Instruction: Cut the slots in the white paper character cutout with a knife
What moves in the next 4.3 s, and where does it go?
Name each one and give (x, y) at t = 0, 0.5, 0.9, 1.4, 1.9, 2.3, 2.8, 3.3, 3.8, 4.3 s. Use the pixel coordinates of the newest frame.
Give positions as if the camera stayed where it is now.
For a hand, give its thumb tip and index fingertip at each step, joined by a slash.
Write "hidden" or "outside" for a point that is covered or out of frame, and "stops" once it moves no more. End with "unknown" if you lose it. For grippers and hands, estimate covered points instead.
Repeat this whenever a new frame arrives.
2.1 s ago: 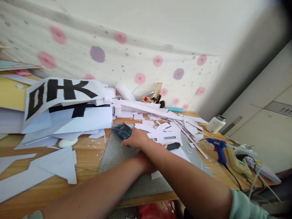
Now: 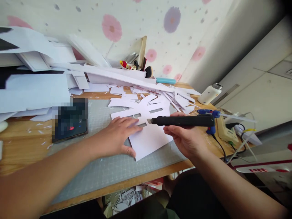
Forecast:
black utility knife: (183, 121) (180, 129) (178, 139) (176, 138) (175, 137) (178, 142) (177, 143) (177, 144) (174, 153) (173, 158)
left hand: (135, 155)/(142, 129) (129, 136)/(140, 139) (126, 136)/(140, 139) (127, 136)/(139, 139) (127, 136)/(140, 139) (127, 137)/(140, 139) (128, 137)/(140, 139) (128, 137)/(140, 139) (129, 140)/(141, 139) (129, 139)/(140, 140)
right hand: (169, 126)/(174, 117) (160, 128)/(164, 123) (154, 134)/(156, 133) (152, 134)/(155, 133) (153, 134)/(155, 130) (151, 137)/(147, 131) (148, 140)/(149, 134) (149, 139)/(149, 134) (147, 143)/(148, 139) (148, 146)/(148, 142)

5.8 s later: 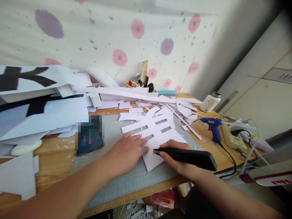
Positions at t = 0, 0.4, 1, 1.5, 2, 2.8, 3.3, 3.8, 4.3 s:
black utility knife: (186, 156) (193, 136) (179, 134) (177, 134) (178, 134) (178, 133) (179, 132) (181, 131) (185, 128)
left hand: (137, 152)/(148, 151) (134, 150)/(146, 152) (136, 149)/(153, 151) (137, 149)/(154, 152) (132, 150)/(153, 153) (130, 153)/(153, 156) (128, 152)/(152, 156) (126, 152)/(150, 156) (125, 152)/(151, 155)
right hand: (163, 153)/(163, 152) (173, 135)/(169, 128) (158, 140)/(165, 143) (156, 141)/(164, 145) (157, 141)/(163, 142) (158, 140)/(166, 142) (159, 139)/(167, 139) (162, 137)/(170, 138) (167, 135)/(176, 138)

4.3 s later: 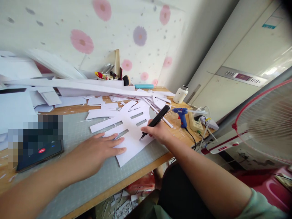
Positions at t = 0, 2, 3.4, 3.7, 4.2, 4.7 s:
black utility knife: (156, 120) (166, 117) (169, 123) (165, 128) stops
left hand: (95, 154)/(126, 151) (100, 151)/(125, 151) (120, 159)/(130, 149) stops
right hand: (140, 129)/(148, 131) (152, 122)/(156, 122) (151, 124)/(154, 123) (148, 128)/(151, 126) stops

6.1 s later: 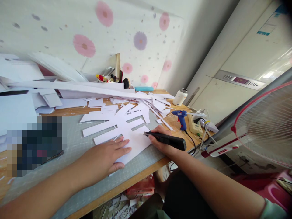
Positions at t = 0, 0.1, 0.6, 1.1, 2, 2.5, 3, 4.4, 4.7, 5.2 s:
black utility knife: (166, 139) (167, 139) (169, 141) (168, 140) (175, 133) (172, 133) (177, 132) (137, 125) (138, 125) (139, 126)
left hand: (122, 163)/(131, 151) (122, 163)/(131, 150) (122, 164)/(131, 151) (122, 164)/(131, 151) (123, 171)/(132, 153) (27, 164)/(43, 151) (37, 163)/(47, 153) (112, 151)/(118, 146) (111, 152)/(119, 145) (112, 151)/(119, 144)
right hand: (150, 137)/(151, 136) (150, 137)/(151, 136) (151, 139)/(153, 139) (150, 138)/(150, 136) (154, 131)/(155, 130) (149, 130)/(149, 127) (154, 127)/(155, 123) (122, 131)/(130, 135) (123, 135)/(128, 136) (122, 138)/(127, 137)

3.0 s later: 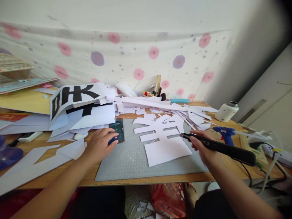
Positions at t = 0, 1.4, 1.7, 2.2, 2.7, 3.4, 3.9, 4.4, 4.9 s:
black utility knife: (218, 147) (174, 131) (175, 131) (175, 133) (177, 133) (181, 133) (184, 132) (187, 132) (192, 130)
left hand: (118, 140)/(120, 137) (152, 148)/(155, 146) (151, 148)/(157, 145) (151, 148)/(157, 145) (150, 148)/(157, 144) (149, 146)/(158, 147) (149, 146)/(158, 147) (149, 146)/(156, 147) (150, 144)/(157, 146)
right hand: (191, 136)/(191, 133) (162, 133)/(167, 139) (162, 137)/(165, 139) (162, 139)/(164, 139) (165, 140)/(167, 140) (168, 137)/(173, 139) (171, 137)/(176, 139) (176, 137)/(179, 137) (180, 135)/(185, 135)

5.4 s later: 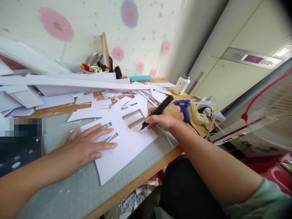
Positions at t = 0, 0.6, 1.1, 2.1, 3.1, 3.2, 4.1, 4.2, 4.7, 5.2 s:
black utility knife: (157, 112) (158, 110) (173, 114) (166, 129) (166, 130) (166, 130) (165, 134) (165, 135) (170, 139) (170, 138)
right hand: (145, 121)/(152, 119) (146, 121)/(152, 119) (154, 114)/(158, 113) (149, 128)/(151, 128) (148, 129)/(150, 128) (148, 129)/(150, 129) (146, 133)/(149, 133) (147, 133)/(149, 133) (150, 136)/(153, 137) (151, 136)/(154, 136)

